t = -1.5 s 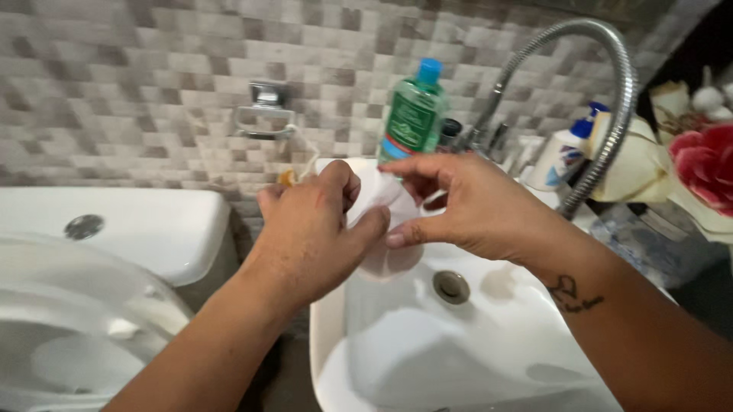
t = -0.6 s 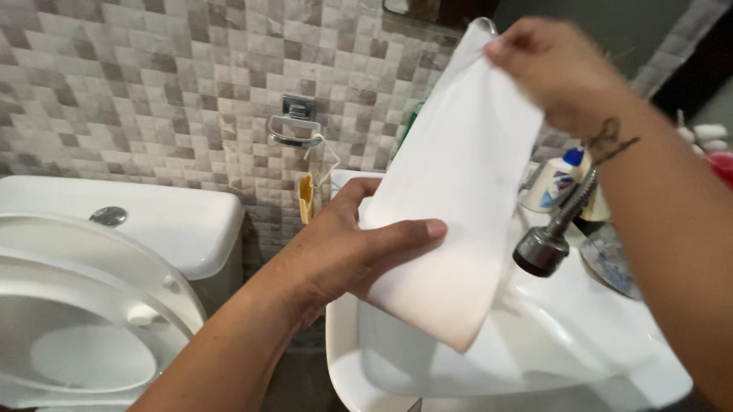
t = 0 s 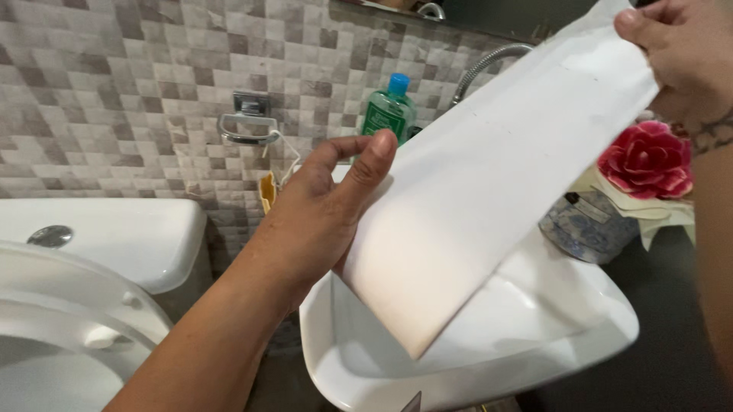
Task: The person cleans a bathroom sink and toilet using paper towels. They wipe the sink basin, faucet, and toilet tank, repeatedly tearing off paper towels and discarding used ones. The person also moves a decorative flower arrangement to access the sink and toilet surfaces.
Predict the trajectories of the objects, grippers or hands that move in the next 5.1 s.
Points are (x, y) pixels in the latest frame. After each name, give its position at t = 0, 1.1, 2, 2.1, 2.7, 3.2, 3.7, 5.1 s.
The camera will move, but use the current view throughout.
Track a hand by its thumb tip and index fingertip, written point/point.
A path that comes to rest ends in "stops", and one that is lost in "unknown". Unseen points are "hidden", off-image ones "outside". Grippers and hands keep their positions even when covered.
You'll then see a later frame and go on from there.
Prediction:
white toilet paper roll: (395, 280) (332, 160) (325, 155) stops
length of white toilet paper: (515, 160) (589, 250) (489, 202) (478, 219) (427, 232) (390, 237) (395, 238) (167, 223)
left hand: (381, 138)/(371, 155) (353, 166)/(352, 121) (346, 162)/(421, 176) (351, 143)/(437, 160) (417, 223)/(443, 225) (363, 184)/(409, 181) (372, 204)/(378, 216) (153, 206)/(164, 208)
right hand: (610, 31)/(601, 43) (672, 145)/(661, 156) (542, 123)/(525, 117) (519, 128)/(503, 126) (392, 137)/(394, 141) (419, 239)/(405, 224) (422, 216)/(424, 187) (184, 212)/(195, 215)

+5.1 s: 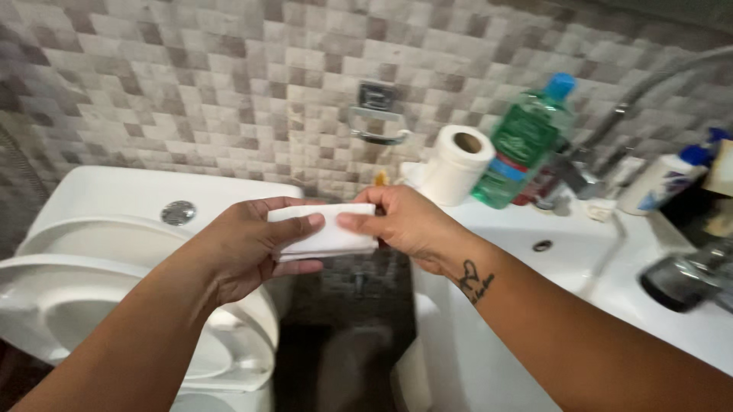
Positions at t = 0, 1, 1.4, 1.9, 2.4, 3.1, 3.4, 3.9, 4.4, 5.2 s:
length of white toilet paper: (324, 231) (124, 196) (68, 186) (80, 189) (90, 185) (124, 185) (138, 185) (159, 185) (139, 189) (190, 208)
left hand: (321, 217)/(319, 212) (54, 312)/(75, 297) (9, 251)/(16, 239) (6, 230)/(10, 218) (9, 227)/outside (3, 235)/outside (1, 230)/outside outside (7, 232)/(3, 215) outside
right hand: (342, 222)/(346, 222) (133, 204)/(107, 188) (93, 214)/(78, 199) (93, 196)/(87, 191) (97, 191)/(91, 189) (113, 228)/(110, 231) (101, 222)/(90, 224) (175, 186)/(174, 179) (154, 197)/(150, 194) (207, 216)/(200, 217)

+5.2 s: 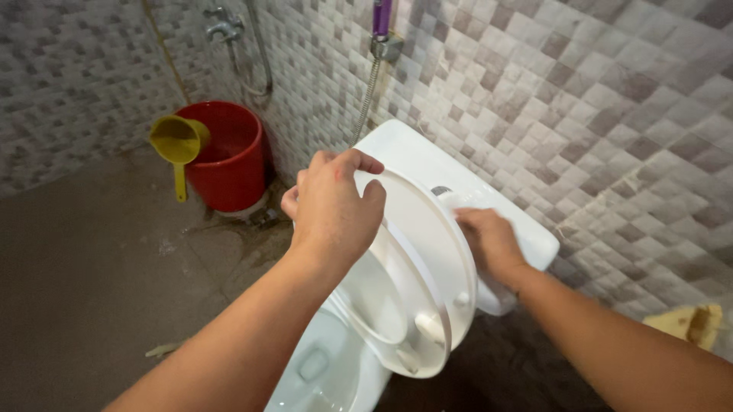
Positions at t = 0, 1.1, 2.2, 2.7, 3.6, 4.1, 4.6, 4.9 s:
length of white toilet paper: (456, 208) (482, 238) (493, 263) (504, 235) (481, 210) (456, 169) (403, 140) (405, 162)
left hand: (371, 190)/(374, 172) (475, 207)/(476, 206) (479, 249)/(486, 241) (486, 217)/(486, 218) (371, 134)/(366, 120) (336, 156)/(331, 139) (344, 182)/(333, 149) (369, 171)/(360, 142)
right hand: (465, 224)/(456, 220) (496, 248)/(490, 239) (510, 272)/(503, 266) (510, 243)/(505, 237) (497, 226)/(476, 204) (457, 180)/(453, 177) (400, 156)/(390, 150) (419, 176)/(407, 170)

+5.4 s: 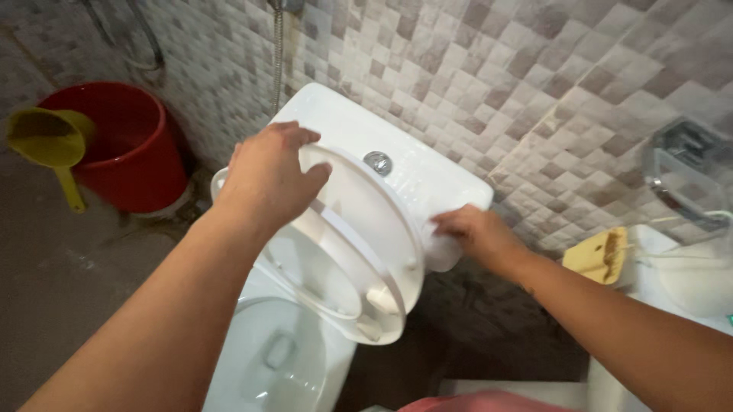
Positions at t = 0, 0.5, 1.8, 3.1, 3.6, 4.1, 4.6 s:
length of white toilet paper: (435, 235) (472, 203) (476, 223) (331, 80) (333, 74) (492, 228) outside
left hand: (325, 168)/(313, 137) (326, 186)/(316, 157) (325, 174)/(321, 148) (74, 255)/(65, 218) (182, 191)/(171, 155) (488, 264)/(475, 246) outside
right hand: (447, 223)/(435, 218) (478, 219)/(465, 214) (478, 220)/(476, 220) (337, 79)/(327, 73) (363, 65)/(355, 53) (546, 233)/(522, 208) outside

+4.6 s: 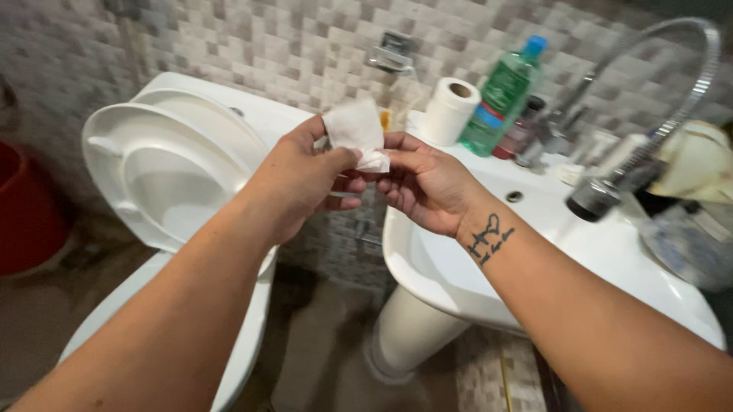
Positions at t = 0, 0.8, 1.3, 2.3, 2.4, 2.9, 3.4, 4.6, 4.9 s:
length of white toilet paper: (357, 135) (590, 297) hidden hidden (579, 197) (567, 190) (571, 190) (591, 259) (590, 284)
small crumpled tissue wad: (569, 174) (569, 174) (569, 174) (601, 191) (605, 192) (591, 187) (597, 189) (622, 258) (622, 280)
left hand: (354, 150)/(354, 137) (560, 266)/(550, 247) (539, 215)/(533, 211) (537, 199)/(531, 200) (533, 199)/(529, 199) (517, 209)/(510, 207) (499, 224)/(490, 224) (518, 241)/(510, 238) (523, 243)/(515, 240)
right hand: (386, 153)/(377, 146) (605, 286)/(612, 292) (617, 174)/(605, 173) (575, 196)/(575, 192) (578, 199)/(580, 191) (567, 192)/(569, 185) (571, 189)/(568, 182) (605, 255)/(591, 251) (598, 281)/(585, 271)

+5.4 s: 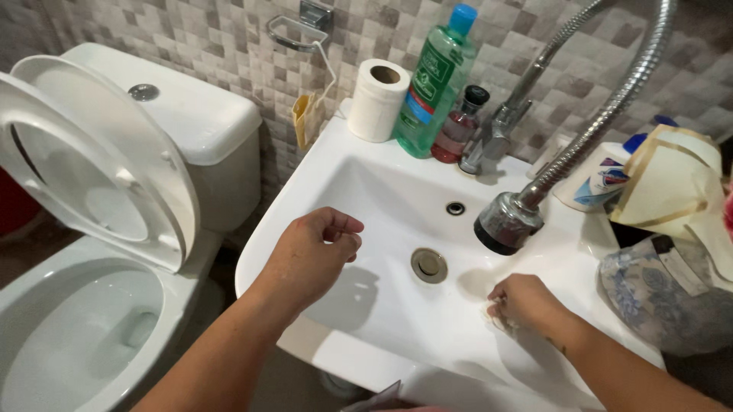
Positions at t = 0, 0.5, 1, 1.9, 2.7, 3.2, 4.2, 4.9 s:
length of white toilet paper: (499, 315) (484, 302) (481, 288) (452, 281) (479, 285) (363, 323) (302, 282) (325, 317)
small crumpled tissue wad: (499, 315) (484, 302) (481, 288) (452, 281) (479, 285) (363, 323) (302, 282) (325, 317)
left hand: (355, 240)/(358, 235) (367, 253)/(366, 249) (355, 253)/(353, 247) (354, 259)/(352, 253) (345, 257)/(345, 251) (304, 259)/(306, 251) (144, 300)/(162, 291) (139, 302)/(161, 289)
right hand: (495, 312)/(495, 302) (489, 306)/(488, 294) (473, 297)/(473, 288) (458, 295)/(452, 281) (484, 299)/(480, 286) (368, 334)/(366, 324) (303, 290)/(307, 285) (335, 325)/(323, 306)

